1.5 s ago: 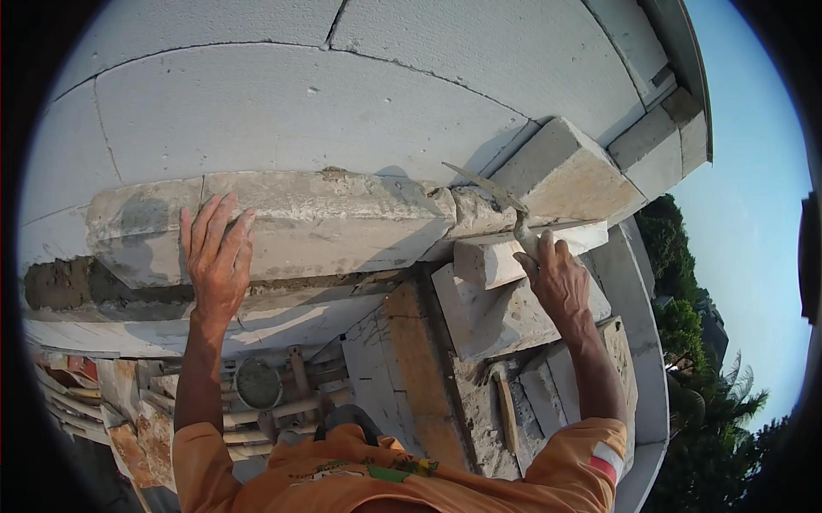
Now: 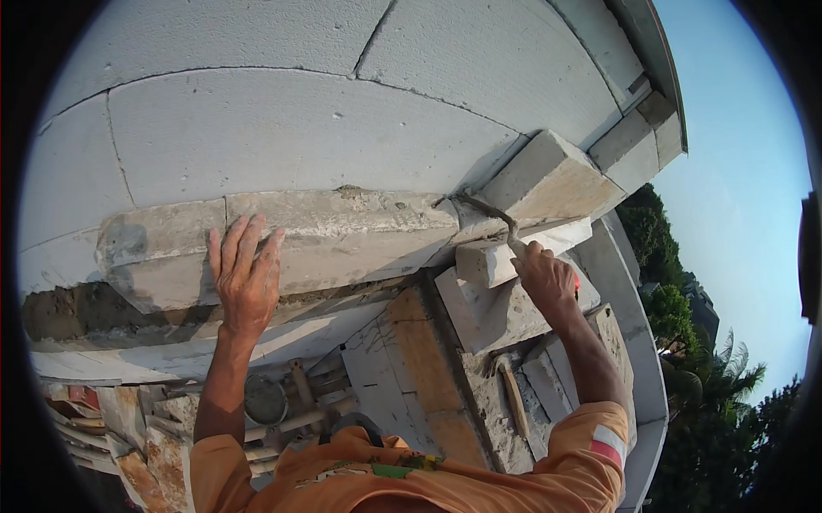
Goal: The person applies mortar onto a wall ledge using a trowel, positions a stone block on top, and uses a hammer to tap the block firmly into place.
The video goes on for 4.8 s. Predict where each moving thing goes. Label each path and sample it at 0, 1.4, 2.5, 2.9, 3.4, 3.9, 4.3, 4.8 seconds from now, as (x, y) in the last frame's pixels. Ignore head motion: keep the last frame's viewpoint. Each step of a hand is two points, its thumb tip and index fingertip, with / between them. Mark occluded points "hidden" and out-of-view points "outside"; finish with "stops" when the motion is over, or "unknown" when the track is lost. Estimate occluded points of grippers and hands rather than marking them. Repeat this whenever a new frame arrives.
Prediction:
steel trowel with wooden handle: (505, 218) (504, 201) (507, 221) (508, 223) (535, 204) (496, 220) (500, 214) (505, 221)
right hand: (514, 256)/(536, 250) (502, 259)/(519, 259) (511, 254)/(528, 252) (509, 263)/(528, 259) (514, 274)/(534, 262) (502, 271)/(525, 246) (504, 268)/(521, 236) (504, 265)/(516, 234)

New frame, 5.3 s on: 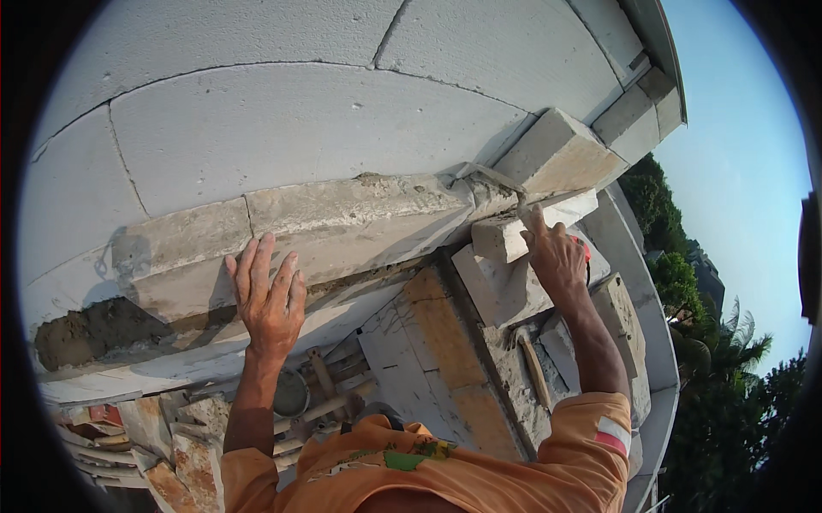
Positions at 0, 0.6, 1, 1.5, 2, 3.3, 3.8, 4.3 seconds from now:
steel trowel with wooden handle: (512, 187) (541, 193) (511, 209) (501, 203) (523, 214) (497, 261) (514, 282) (597, 251)
left hand: (293, 281)/(294, 260) (291, 284)/(292, 262) (301, 269)/(303, 242) (298, 269)/(303, 241) (297, 268)/(300, 240) (475, 291)/(463, 278) (502, 281)/(512, 276) (539, 311)/(540, 298)
right hand: (528, 248)/(541, 218) (535, 249)/(552, 224) (517, 253)/(527, 226) (520, 252)/(532, 227) (526, 260)/(536, 238) (519, 320)/(533, 290) (580, 322)/(594, 309) (653, 270)/(652, 253)

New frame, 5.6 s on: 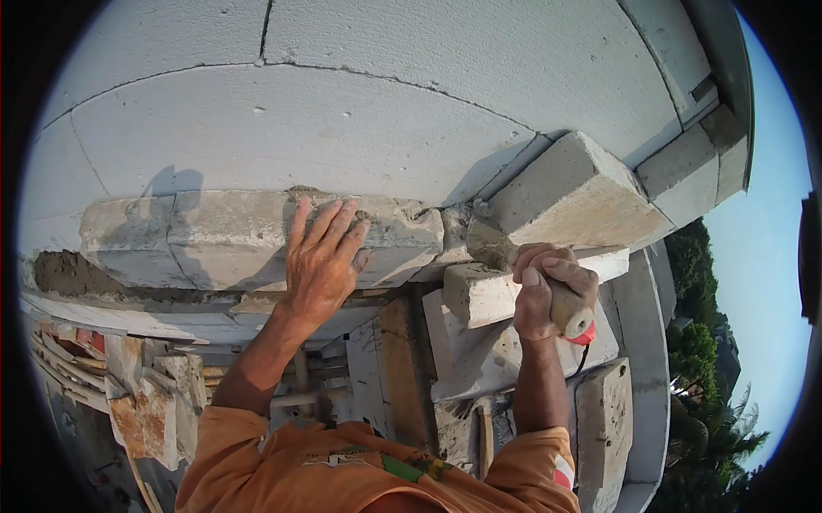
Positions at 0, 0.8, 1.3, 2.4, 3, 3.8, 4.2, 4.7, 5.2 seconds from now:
steel trowel with wooden handle: (520, 263) (518, 234) (526, 234) (515, 169) (580, 171) (531, 172) (569, 247) (547, 357) (231, 358)
left hand: (360, 252)/(356, 224) (358, 256)/(357, 227) (352, 256)/(349, 227) (334, 242)/(332, 214) (336, 243)/(332, 214) (333, 242)/(332, 211) (338, 247)/(331, 213) (288, 331)/(358, 293) (225, 356)/(248, 329)
right hand: (538, 283)/(566, 273) (556, 246)/(580, 235) (507, 216)/(530, 213) (494, 183)/(509, 158) (539, 186)/(556, 165) (514, 185)/(525, 165) (619, 186)/(623, 173) (571, 358)/(540, 322) (334, 456)/(332, 401)

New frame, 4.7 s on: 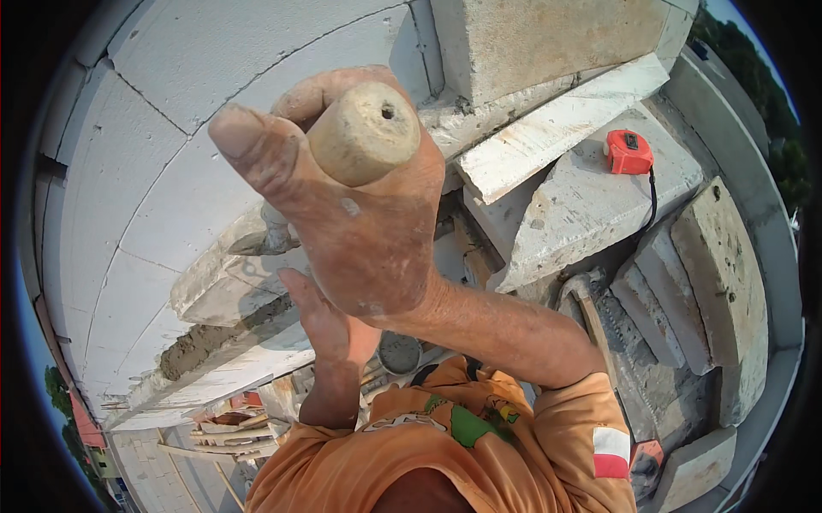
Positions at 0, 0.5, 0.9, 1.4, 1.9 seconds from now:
steel trowel with wooden handle: (327, 173) (269, 315) (380, 268) (459, 168) (458, 270)
left hand: (281, 272)/(346, 222) (274, 319)/(291, 294) (380, 305)/(368, 272) (343, 212)/(332, 189) (336, 211)/(326, 186)
right hand: (241, 164)/(284, 150) (371, 379)/(356, 324) (381, 310)/(388, 281) (407, 186)/(422, 183) (434, 296)/(449, 286)

